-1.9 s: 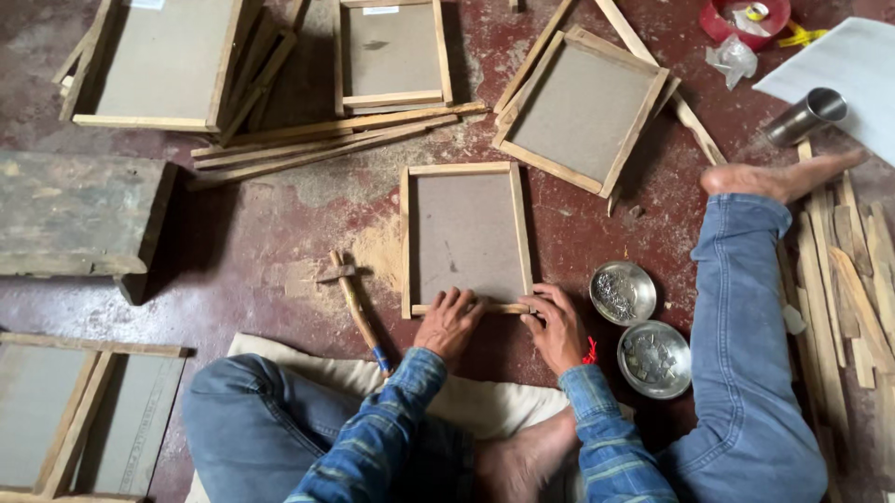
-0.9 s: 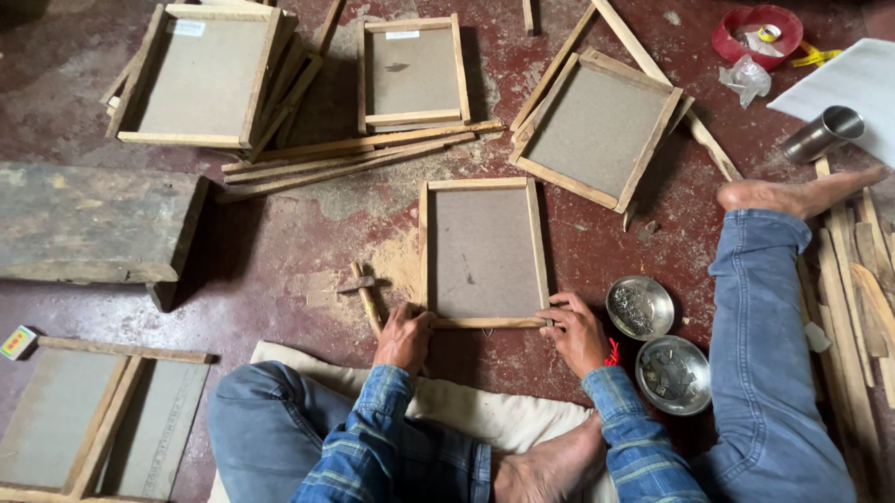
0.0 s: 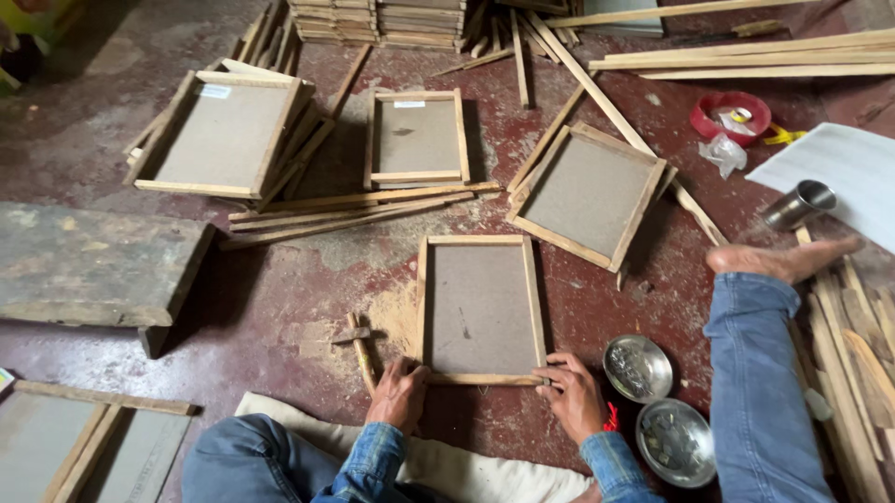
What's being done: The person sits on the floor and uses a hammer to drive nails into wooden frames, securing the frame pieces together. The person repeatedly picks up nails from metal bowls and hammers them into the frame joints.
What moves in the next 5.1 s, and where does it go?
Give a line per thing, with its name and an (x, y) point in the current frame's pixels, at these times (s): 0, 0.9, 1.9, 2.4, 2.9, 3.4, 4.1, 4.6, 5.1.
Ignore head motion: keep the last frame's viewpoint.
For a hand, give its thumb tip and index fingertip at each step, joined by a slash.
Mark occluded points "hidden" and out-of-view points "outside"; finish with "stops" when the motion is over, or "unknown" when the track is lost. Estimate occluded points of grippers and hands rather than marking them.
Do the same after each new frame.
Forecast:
wood-grain board with wooden frame: (481, 307) (483, 288) (499, 361) (491, 338) (485, 334) (482, 316) (484, 311) (486, 306) (486, 303)
short wooden strip: (484, 379) hidden (512, 449) (500, 419) (490, 406) (480, 393) (481, 387) hidden hidden
left hand: (421, 384)/(428, 372) (454, 359)/(431, 353) (439, 428)/(433, 415) (440, 389)/(426, 378) (434, 390)/(414, 366) (412, 382)/(407, 358) (416, 383)/(413, 356) (420, 377)/(416, 350) (420, 374)/(417, 348)
right hand: (539, 391)/(536, 372) (466, 396)/(480, 351) (522, 411)/(522, 401) (533, 396)/(548, 375) (539, 388)/(557, 360) (534, 407)/(546, 382) (534, 397)/(545, 377) (535, 389)/(547, 371) (533, 389)/(545, 369)

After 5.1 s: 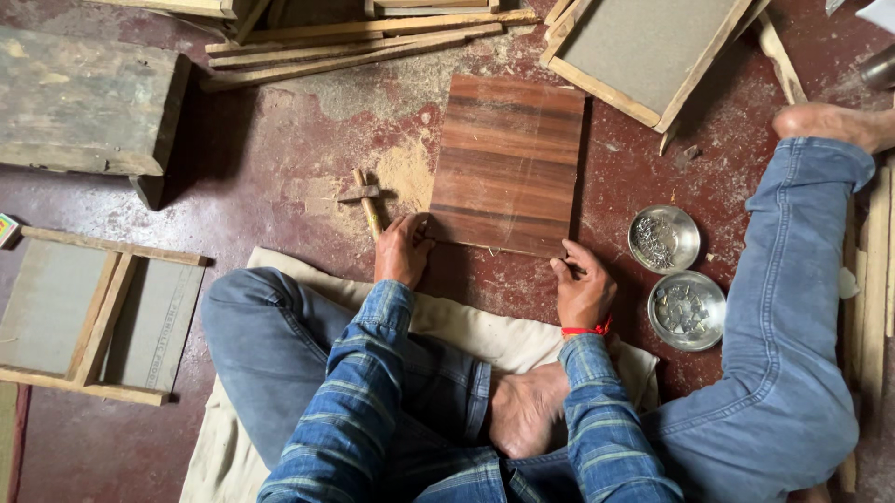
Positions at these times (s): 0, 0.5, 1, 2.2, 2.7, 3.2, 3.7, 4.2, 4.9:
wooden-handled hammer: (368, 204) (368, 204) (368, 204) (368, 204) (365, 211) (362, 214) (364, 215) (367, 215) (419, 255)
left hand: (429, 243)/(426, 214) (430, 244)/(425, 215) (430, 245)/(426, 214) (429, 246)/(425, 218) (381, 240)/(358, 221) (381, 244)/(358, 232) (384, 243)/(360, 230) (383, 238)/(366, 240) (431, 295)/(412, 276)
right hand: (551, 262)/(567, 241) (553, 261)/(567, 242) (557, 261)/(568, 241) (558, 265)/(570, 246) (643, 243)/(650, 238) (648, 234)/(656, 223) (448, 234)/(451, 230) (447, 240)/(453, 235) (449, 246)/(452, 241)

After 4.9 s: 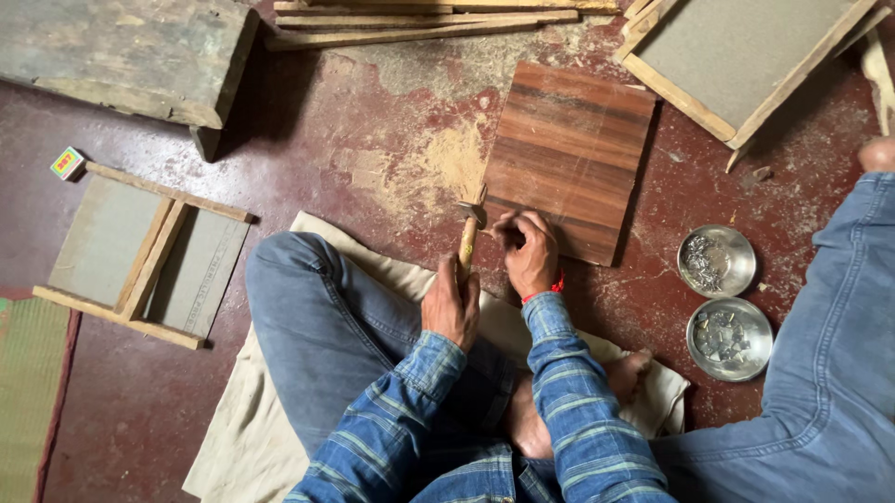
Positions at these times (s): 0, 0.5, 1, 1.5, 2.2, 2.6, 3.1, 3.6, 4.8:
wooden-handled hammer: (468, 235) (472, 233) (492, 220) (480, 224) (502, 213) (503, 205) (494, 237) (496, 212) (453, 186)
left hand: (473, 277)/(457, 255) (475, 279)/(458, 246) (484, 279)/(466, 241) (481, 274)/(463, 235) (489, 280)/(481, 237) (491, 273)/(483, 231) (488, 281)/(484, 235) (483, 282)/(479, 242) (463, 218)/(447, 196)
right hand: (499, 230)/(502, 225) (499, 233)/(500, 227) (498, 234)/(504, 228) (497, 231)/(506, 225) (515, 232)/(520, 221) (516, 234)/(520, 220) (513, 240)/(517, 224) (515, 237)/(519, 225) (589, 254)/(610, 228)

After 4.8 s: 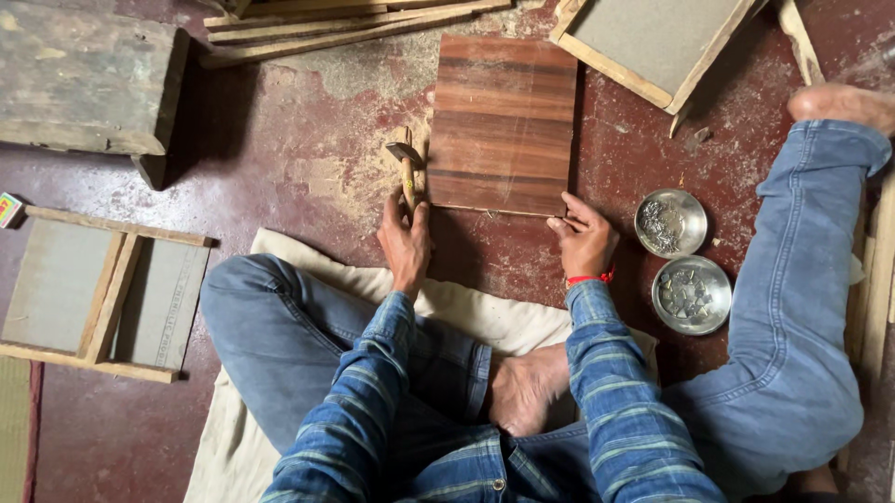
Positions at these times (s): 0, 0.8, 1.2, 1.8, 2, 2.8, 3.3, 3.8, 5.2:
wooden-handled hammer: (407, 175) (408, 178) (386, 177) (382, 182) (384, 182) (389, 187) (389, 186) (391, 187) (532, 188)
left hand: (421, 205)/(402, 185) (420, 204)/(401, 185) (406, 207)/(389, 192) (402, 212)/(382, 195) (402, 211)/(382, 194) (407, 214)/(389, 198) (405, 213)/(389, 199) (410, 214)/(393, 201) (518, 246)/(514, 204)
right hand: (550, 223)/(566, 195) (548, 221)/(563, 192) (648, 227)/(661, 219) (668, 224)/(669, 219) (669, 216)/(666, 211) (539, 195)/(544, 197) (557, 204)/(561, 200) (527, 202)/(534, 204) (535, 214)/(538, 207)

